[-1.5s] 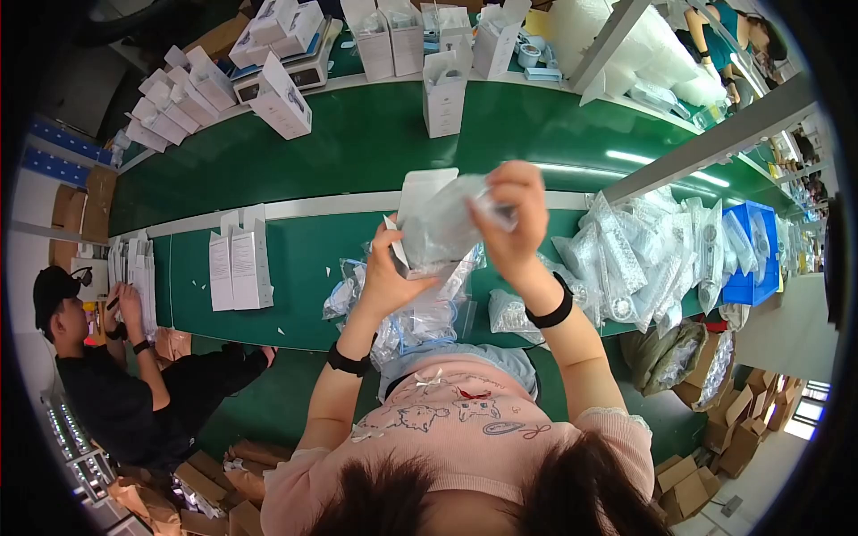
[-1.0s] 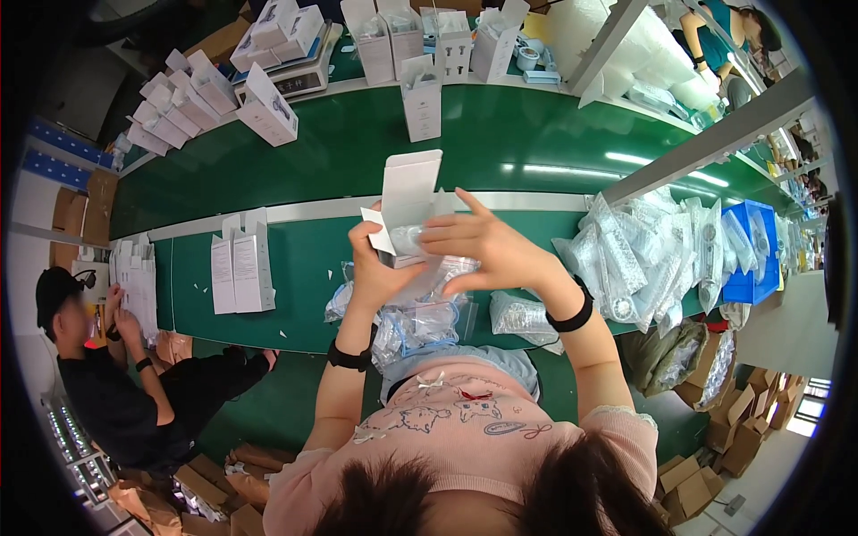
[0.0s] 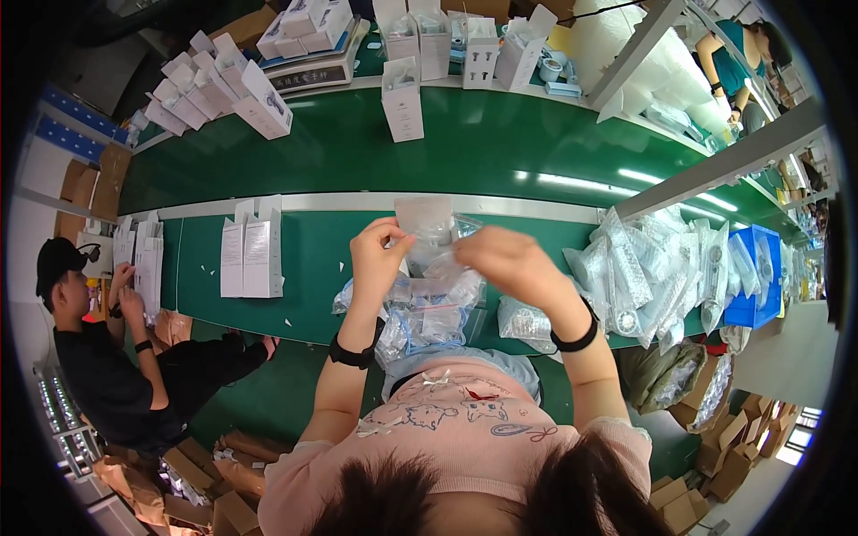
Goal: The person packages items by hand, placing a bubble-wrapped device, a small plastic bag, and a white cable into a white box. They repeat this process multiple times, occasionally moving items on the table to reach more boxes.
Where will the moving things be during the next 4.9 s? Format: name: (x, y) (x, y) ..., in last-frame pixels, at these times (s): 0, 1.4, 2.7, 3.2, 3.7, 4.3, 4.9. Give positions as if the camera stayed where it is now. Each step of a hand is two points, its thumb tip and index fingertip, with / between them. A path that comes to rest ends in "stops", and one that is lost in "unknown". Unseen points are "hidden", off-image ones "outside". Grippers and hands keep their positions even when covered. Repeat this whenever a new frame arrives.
white cardboard box: (426, 248) (588, 117) (395, 85) stops
white cardboard box: (261, 253) (326, 237) (433, 246) (426, 269) (410, 244) (418, 249) (417, 250)
bubble-wrapped device: (426, 252) (597, 108) hidden hidden hidden hidden hidden
bubble-wrapped device: (564, 288) (564, 288) (503, 195) (433, 206) (421, 248) (429, 251) (420, 251)
small plastic bag with white cable: (453, 252) (590, 114) hidden hidden hidden hidden hidden
small plastic bag with white cable: hidden hidden hidden hidden (461, 237) (476, 242) (420, 241)
left hand: (412, 240)/(402, 238) (332, 285)/(310, 240) (444, 277)/(413, 235) (441, 272)/(392, 240) (428, 276)/(382, 247) (413, 250)/(400, 248) (409, 236)/(399, 235)
right hand: (475, 261)/(472, 244) (576, 115)/(627, 112) (537, 184)/(561, 167) (449, 214)/(461, 188) (466, 230)/(467, 213) (475, 228)/(476, 223) (449, 255)/(439, 256)

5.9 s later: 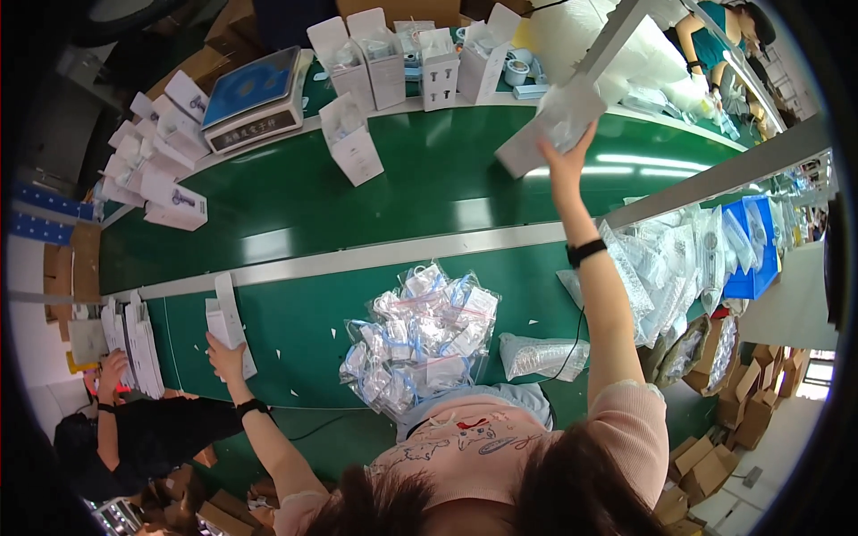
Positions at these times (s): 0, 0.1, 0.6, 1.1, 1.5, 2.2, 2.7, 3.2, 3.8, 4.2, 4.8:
white cardboard box: (550, 130) (583, 119) (595, 163) stops
white cardboard box: (229, 332) (240, 330) (321, 347) (353, 368) (568, 361) (558, 387) (401, 506) (436, 443) (414, 418) (508, 324) (532, 330)
bubble-wrapped device: (560, 123) (591, 114) hidden hidden hidden hidden hidden hidden hidden hidden hidden
bubble-wrapped device: (542, 356) (542, 356) (542, 356) (543, 340) (650, 342) (544, 372) (388, 488) (425, 421) (401, 396) (503, 319) (526, 317)
small plastic bag with white cable: hidden hidden hidden hidden hidden hidden hidden (556, 246) (556, 246) (566, 239) (601, 274)
pile of small bagged cables: (418, 335) (418, 335) (418, 335) (418, 335) (418, 335) (418, 335) (422, 324) (492, 303) (508, 305) (524, 321) (524, 321)
left hand: (244, 342)/(205, 328) (256, 347)/(214, 333) (316, 331)/(286, 305) (358, 350)/(309, 291) (538, 342)/(507, 305) (530, 381)/(474, 336) (431, 481)/(367, 514) (453, 419)/(387, 428) (433, 404)/(364, 409) (501, 332)/(455, 315) (500, 308)/(490, 297)
right hand: (541, 141)/(593, 120) (566, 121)/(619, 114) (540, 301)/(539, 260) (556, 345)/(558, 315) (636, 307)/(625, 266) (591, 346)/(567, 323) (393, 406)/(361, 396) (486, 347)/(465, 335) (443, 310)/(425, 283) (560, 226)/(560, 206) (603, 265)/(610, 249)

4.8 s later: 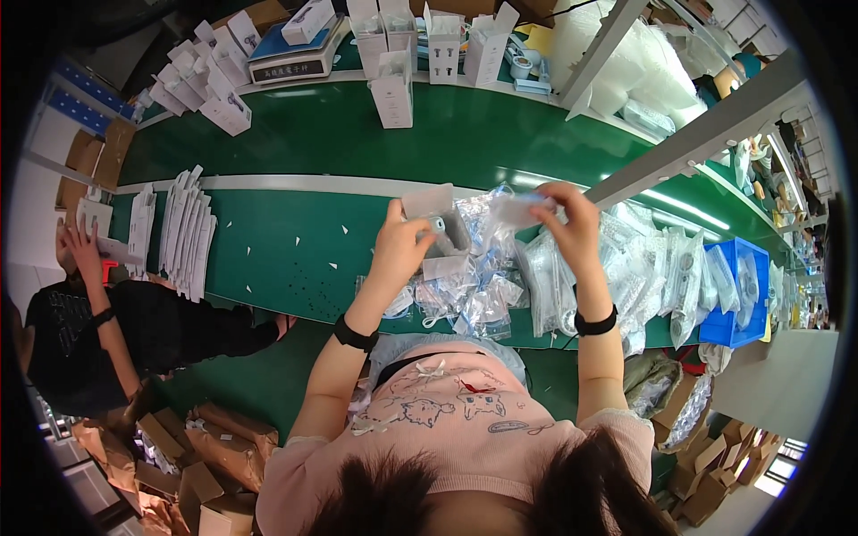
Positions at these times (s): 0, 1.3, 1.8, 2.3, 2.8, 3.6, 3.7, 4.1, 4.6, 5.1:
white cardboard box: (437, 239) (463, 182) (532, 100) (432, 77) stops
white cardboard box: hidden hidden hidden hidden hidden (255, 289) (255, 289) (296, 258) (336, 223) (480, 230)
bubble-wrapped device: (440, 233) (460, 189) hidden hidden hidden hidden hidden hidden hidden hidden
small plastic bag with white cable: (517, 209) (470, 187) (532, 99) hidden hidden hidden hidden hidden hidden hidden
left hand: (434, 240)/(425, 225) (415, 221)/(409, 206) (421, 242)/(421, 231) (442, 299)/(456, 263) unknown
right hand: (532, 215)/(538, 197) (465, 225)/(478, 167) (518, 127)/(553, 108) (532, 248)/(508, 193) unknown

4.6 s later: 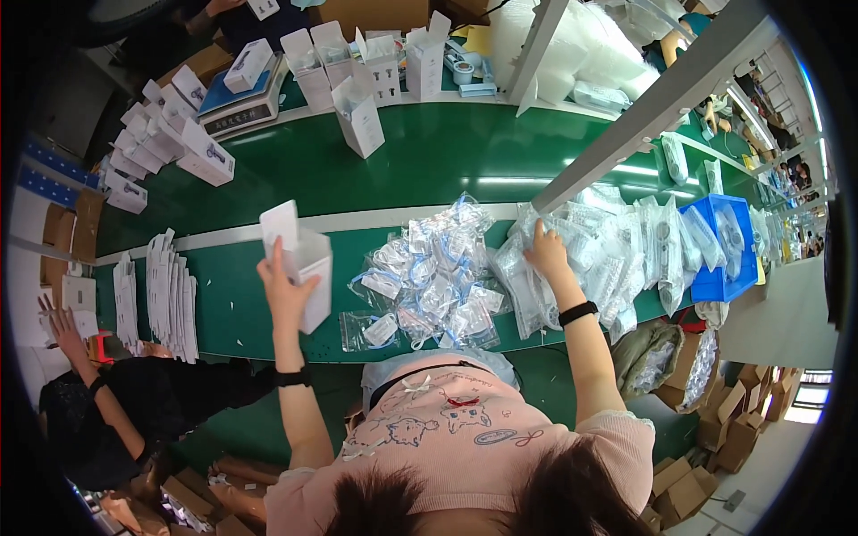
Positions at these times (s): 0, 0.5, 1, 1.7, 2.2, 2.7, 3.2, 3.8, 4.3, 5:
white cardboard box: (303, 271) (441, 251) (431, 246) (411, 271) (408, 263) (407, 271) (408, 269) (399, 270) (404, 266) (276, 203)
bubble-wrapped device: (539, 239) (538, 240) (465, 232) (416, 272) (407, 265) (408, 268) (408, 270) (404, 273) (400, 274) (270, 201)
small plastic bag with white cable: hidden hidden hidden hidden (451, 224) (455, 232) (452, 230) (404, 262) (418, 262) (283, 210)
left hand: (315, 284)/(276, 241) (441, 288)/(416, 251) (438, 283)/(403, 253) (430, 301)/(392, 270) (418, 285)/(392, 256) (404, 271)/(394, 266) (397, 258)/(387, 255) (392, 264)/(386, 263) (413, 301)/(384, 261) (251, 325)/(220, 305)
right hand: (533, 256)/(545, 229) (545, 269)/(559, 241) (483, 242)/(486, 220) (419, 286)/(401, 274) (458, 232)/(457, 216) (477, 243)/(481, 241) (492, 204)/(482, 193) (416, 297)/(402, 283) (426, 286)/(437, 223) (285, 239)/(290, 187)

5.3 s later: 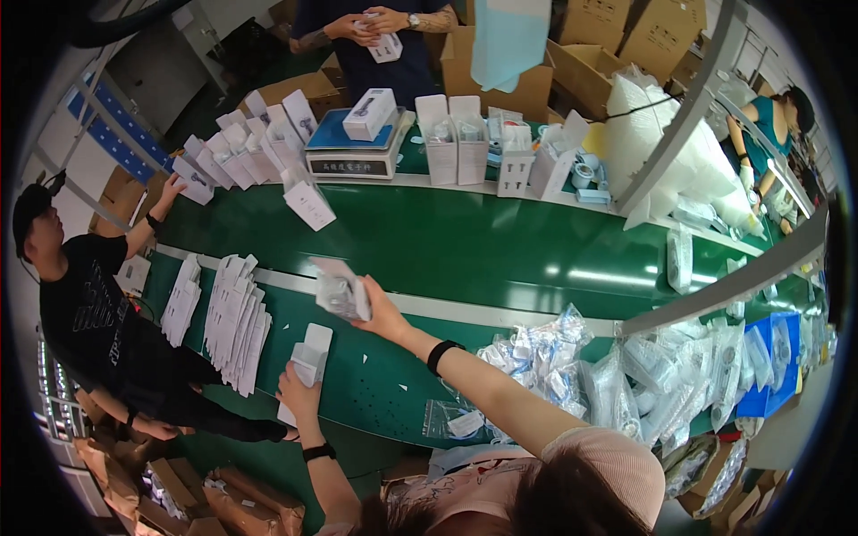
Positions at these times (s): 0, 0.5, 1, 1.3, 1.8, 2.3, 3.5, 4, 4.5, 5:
white cardboard box: (306, 371) (466, 381) (531, 378) (519, 336) (523, 337) (511, 373) (508, 386) (508, 377) (503, 375) (487, 364)
bubble-wrapped device: (680, 259) (680, 259) (680, 259) (655, 249) (601, 251) (549, 341) (510, 391) (503, 388) (499, 378) (485, 366)
small plastic bag with white cable: hidden hidden hidden hidden hidden hidden (593, 328) (516, 388) (506, 393) (495, 381)
left hand: (314, 385)/(286, 360) (461, 426)/(419, 376) (508, 405)/(486, 351) (498, 378)/(484, 335) (507, 370)/(489, 335) (505, 377)/(477, 356) (496, 379)/(489, 373) (486, 355)/(477, 355) (480, 352)/(469, 352) (467, 356)/(460, 354)
right hand: (353, 322)/(360, 275) (465, 435)/(471, 367) (554, 317)/(561, 280) (641, 224)/(650, 217) (597, 231)/(609, 209) (513, 339)/(535, 311) (600, 321)/(605, 314) (509, 397)/(503, 388) (511, 400)/(514, 365) (494, 387)/(494, 332)

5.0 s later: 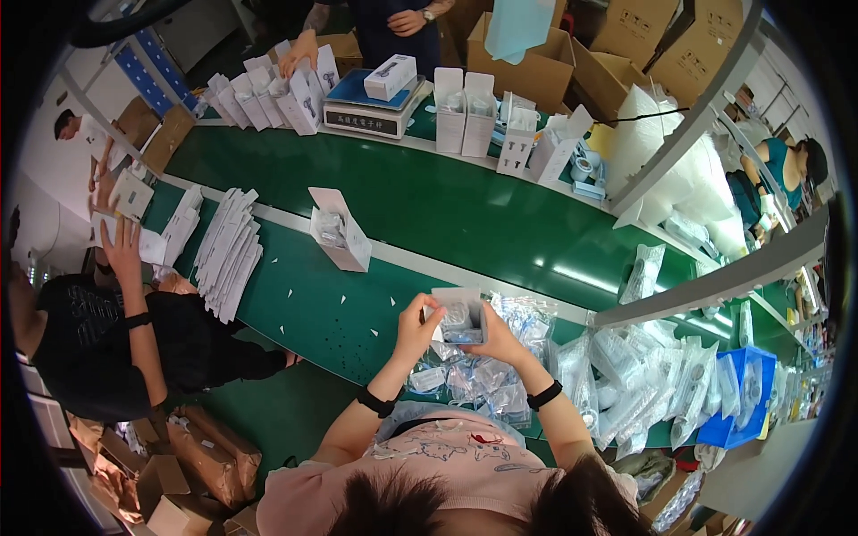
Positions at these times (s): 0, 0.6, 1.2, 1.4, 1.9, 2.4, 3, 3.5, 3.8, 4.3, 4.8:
white cardboard box: (459, 319) (381, 239) stops
white cardboard box: hidden hidden hidden hidden (282, 307) (339, 308) (397, 334) (460, 340) (478, 336) (467, 337) (459, 333)
bubble-wrapped device: (456, 318) (377, 241) stops
bubble-wrapped device: (643, 273) (643, 273) (643, 273) (617, 262) (599, 254) (487, 365) (478, 365) (532, 400) (530, 383) (511, 388) (474, 380)
small plastic bag with white cable: (463, 335) (383, 254) (383, 256) (383, 256) (383, 256) (383, 256) (383, 256) hidden hidden hidden hidden
small plastic bag with white cable: hidden hidden hidden hidden hidden hidden hidden hidden hidden (553, 318) (465, 334)
left hand: (442, 311)/(436, 309) (326, 297)/(316, 289) (442, 390)/(447, 347) (446, 391)/(464, 350) (460, 379)/(476, 341) (342, 295)/(312, 277) (394, 361)/(370, 312) (452, 371)/(438, 342) (466, 365)/(452, 335) (463, 361)/(458, 342) (453, 328)/(444, 330)
right hand: (462, 349)/(472, 296) (383, 275)/(403, 231) (537, 330)/(544, 309) (587, 297)/(606, 276) (595, 279)/(612, 259) (528, 337)/(532, 316) (537, 321)/(549, 309) (486, 331)/(498, 306) (544, 312)/(557, 296) (558, 326)/(565, 320) (467, 369)/(464, 350)

